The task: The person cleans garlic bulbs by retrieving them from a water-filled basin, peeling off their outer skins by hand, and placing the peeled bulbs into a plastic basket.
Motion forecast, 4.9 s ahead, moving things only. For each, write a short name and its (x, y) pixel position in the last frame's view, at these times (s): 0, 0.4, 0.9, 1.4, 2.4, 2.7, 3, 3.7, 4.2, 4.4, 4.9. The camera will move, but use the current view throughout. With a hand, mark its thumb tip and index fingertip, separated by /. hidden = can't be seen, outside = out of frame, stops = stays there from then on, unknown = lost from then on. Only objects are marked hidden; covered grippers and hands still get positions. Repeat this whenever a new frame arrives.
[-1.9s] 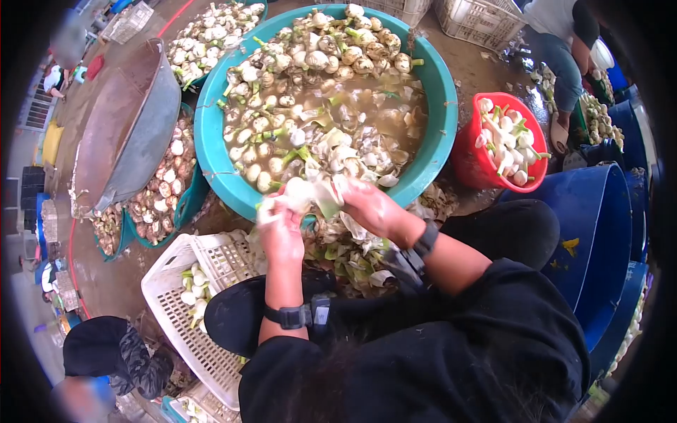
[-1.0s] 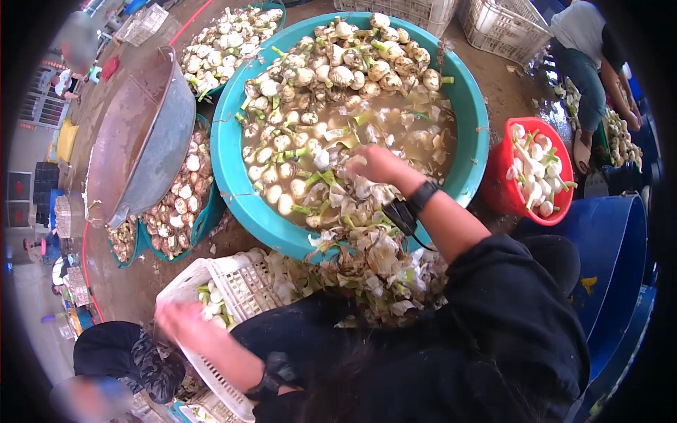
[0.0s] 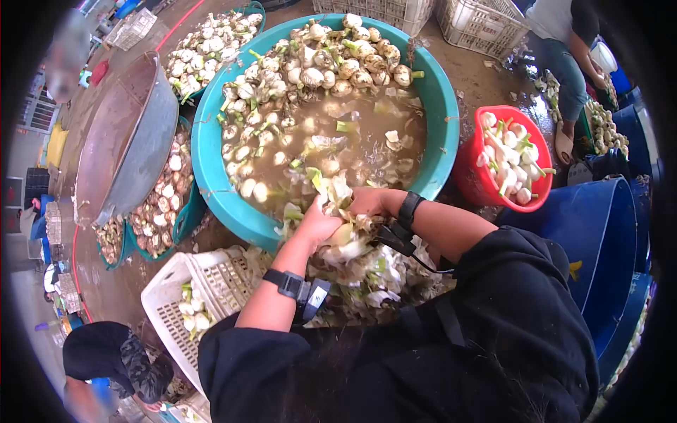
clump of loose garlic skins: (342, 220) (360, 262) (343, 288) (368, 271) stops
white garlic bulb: hidden hidden hidden (329, 261) (345, 264) (357, 241) (296, 250) hidden hidden hidden hidden
garlic bulb with green stem: hidden hidden hidden hidden hidden hidden hidden hidden (308, 258) (321, 260) (335, 256)
left hand: (343, 214)/(337, 197) (365, 288)/(359, 254) (369, 299)/(348, 288) (332, 257)/(317, 242) (359, 273)/(354, 251) (348, 268)/(341, 244) (281, 251)/(296, 247) (162, 313)/(151, 314) (297, 234)/(303, 237) (314, 239)/(322, 244) (339, 259)/(334, 238)
right hand: (352, 220)/(345, 212) (374, 274)/(362, 259) (335, 214)/(337, 208) (355, 271)/(345, 247) (355, 252)/(355, 258) (366, 241)/(353, 246) (428, 239)/(407, 233) (341, 176)/(340, 166) (336, 254)/(334, 250) (349, 258)/(353, 255) (345, 237)/(346, 244)

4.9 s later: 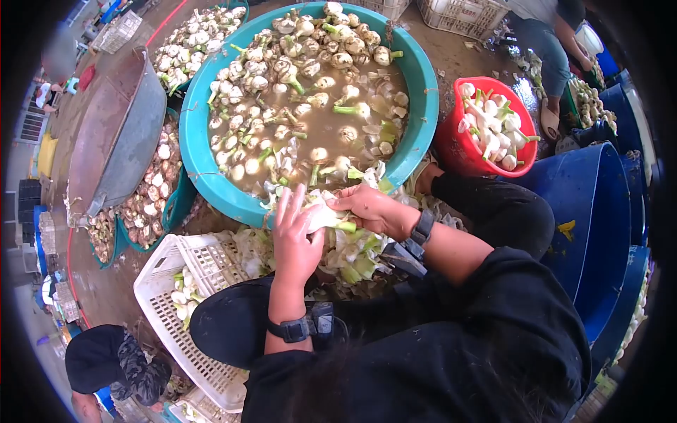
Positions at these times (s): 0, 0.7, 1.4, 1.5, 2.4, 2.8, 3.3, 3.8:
garlic bulb with green stem: (319, 218) (295, 222) (283, 221) (280, 222) (277, 220) (276, 222) (278, 230) (168, 281)
left hand: (323, 220)/(317, 198) (285, 210)/(277, 207) (255, 206)/(261, 207) (252, 207)/(259, 209) (262, 217)/(262, 230) (249, 217)/(257, 227) (241, 211)/(257, 219) (153, 277)/(149, 287)
right hand: (328, 199)/(330, 207) (305, 210)/(294, 197) (318, 251)/(318, 245) (321, 248)/(321, 241) (316, 230)/(319, 231) (307, 223)/(311, 225) (300, 227)/(296, 222) (308, 168)/(306, 164)

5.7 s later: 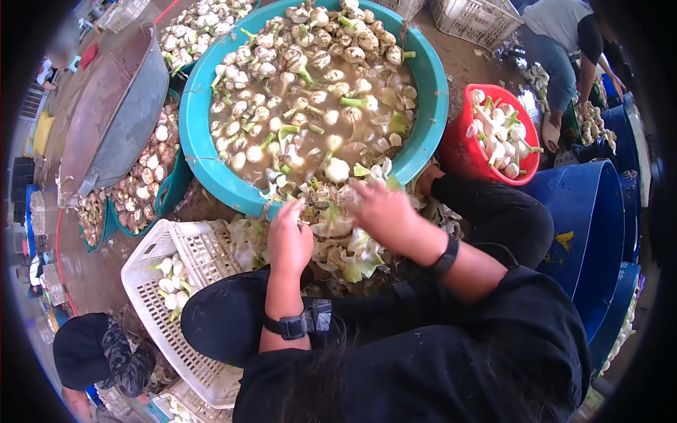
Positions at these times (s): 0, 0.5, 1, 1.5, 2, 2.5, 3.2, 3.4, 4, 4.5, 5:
garlic bulb with pale stem: (336, 169) (325, 179) (312, 190) (331, 210) (280, 188) (276, 199) (260, 207) (257, 208) (262, 209) (262, 212) hidden
left hand: (302, 219)/(302, 198) (301, 190)/(292, 179) (301, 176)/(306, 164) (339, 228)/(327, 182) (267, 194)/(264, 189) (256, 202)/(258, 200) (242, 209)/(255, 204) (238, 212)/(252, 214) (241, 214)/(254, 216) (241, 216)/(247, 223) (219, 202)/(209, 201)
right hand: (356, 209)/(352, 197) (333, 170)/(332, 166) (329, 198)/(313, 159) (345, 200)/(350, 209) (354, 244)/(357, 237) (342, 221)/(349, 217) (269, 198)/(265, 186) (293, 201)/(293, 196) (306, 202)/(304, 191) (299, 196)/(296, 193) (350, 160)/(347, 154)

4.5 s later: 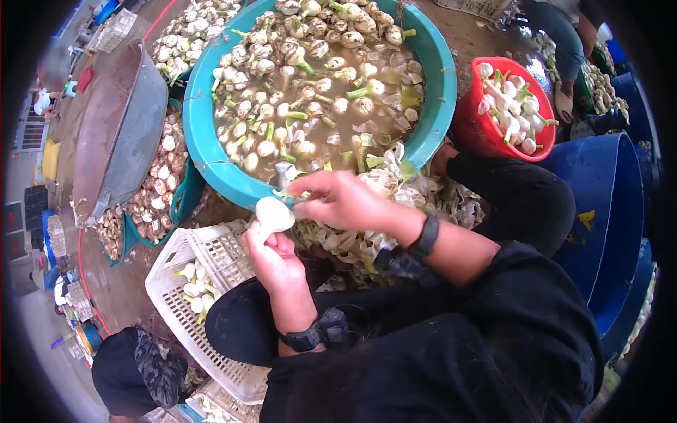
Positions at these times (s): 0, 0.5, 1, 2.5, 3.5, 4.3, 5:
white garlic bulb: hidden hidden (290, 196) (179, 292) hidden hidden hidden
large white garlic bulb: hidden hidden hidden hidden (310, 186) (301, 204) (319, 204)
left hand: (252, 221)/(259, 227) (227, 211)/(217, 211) (291, 179)/(288, 181) (178, 283)/(184, 263) (323, 191)/(299, 175) (279, 192)/(301, 180) (305, 191)/(318, 176)
right hand: (308, 196)/(305, 192) (361, 148)/(358, 142) (323, 195)/(321, 184) (349, 128)/(337, 117) (333, 180)/(340, 179) (325, 205)/(318, 192) (330, 187)/(341, 183)

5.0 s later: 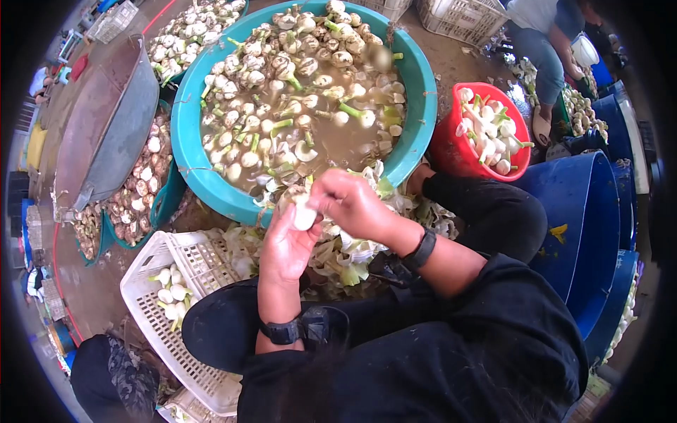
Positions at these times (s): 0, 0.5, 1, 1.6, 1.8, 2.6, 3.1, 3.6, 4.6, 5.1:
large white garlic bulb: (303, 213) (300, 206) (316, 207) (315, 209) (318, 207) (499, 118) hidden hidden hidden hidden
garlic bulb with thick green stem: (364, 118) (364, 118) (364, 118) (364, 118) (364, 118) (364, 118) (328, 123) (297, 197) (320, 202) (242, 206)
left hand: (290, 199)/(302, 186) (306, 212)/(285, 186) (316, 217)/(315, 196) (328, 222)/(306, 185) (331, 220)/(310, 187) (326, 196)/(281, 169) (283, 182)/(274, 178) (293, 185)/(290, 184) (329, 221)/(321, 194) (225, 207)/(241, 200)
right hand: (314, 196)/(324, 193) (354, 230)/(351, 220) (340, 199)/(351, 199) (336, 201)/(334, 193) (343, 201)/(343, 197) (492, 104)/(495, 102) (325, 126)/(326, 122) (318, 207)/(325, 206) (327, 179)/(324, 192) (413, 166)/(387, 162)

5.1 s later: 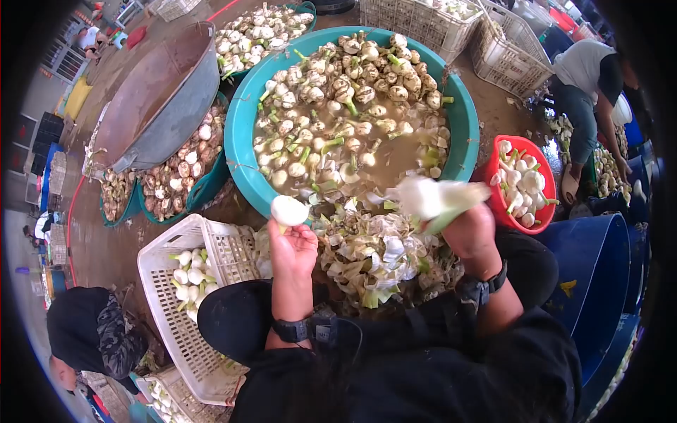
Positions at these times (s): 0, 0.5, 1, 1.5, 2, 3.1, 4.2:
garlic bulb with thick green stem: (289, 210) (312, 213) (332, 218) (300, 222) (174, 265) hidden hidden
garlic bulb with green stem: hidden hidden hidden hidden hidden (335, 216) (320, 208)
left hand: (274, 208)/(289, 205) (307, 214)/(296, 227) (330, 223)/(314, 226) (270, 212)/(282, 216) (176, 274)/(191, 241) (325, 200)/(334, 203) (316, 204)/(315, 201)
right hand: (454, 206)/(432, 198) (342, 207)/(348, 210) (360, 217)/(370, 219) (327, 220)/(335, 221) (333, 174)/(335, 171) (343, 223)/(349, 223) (360, 207)/(348, 204)

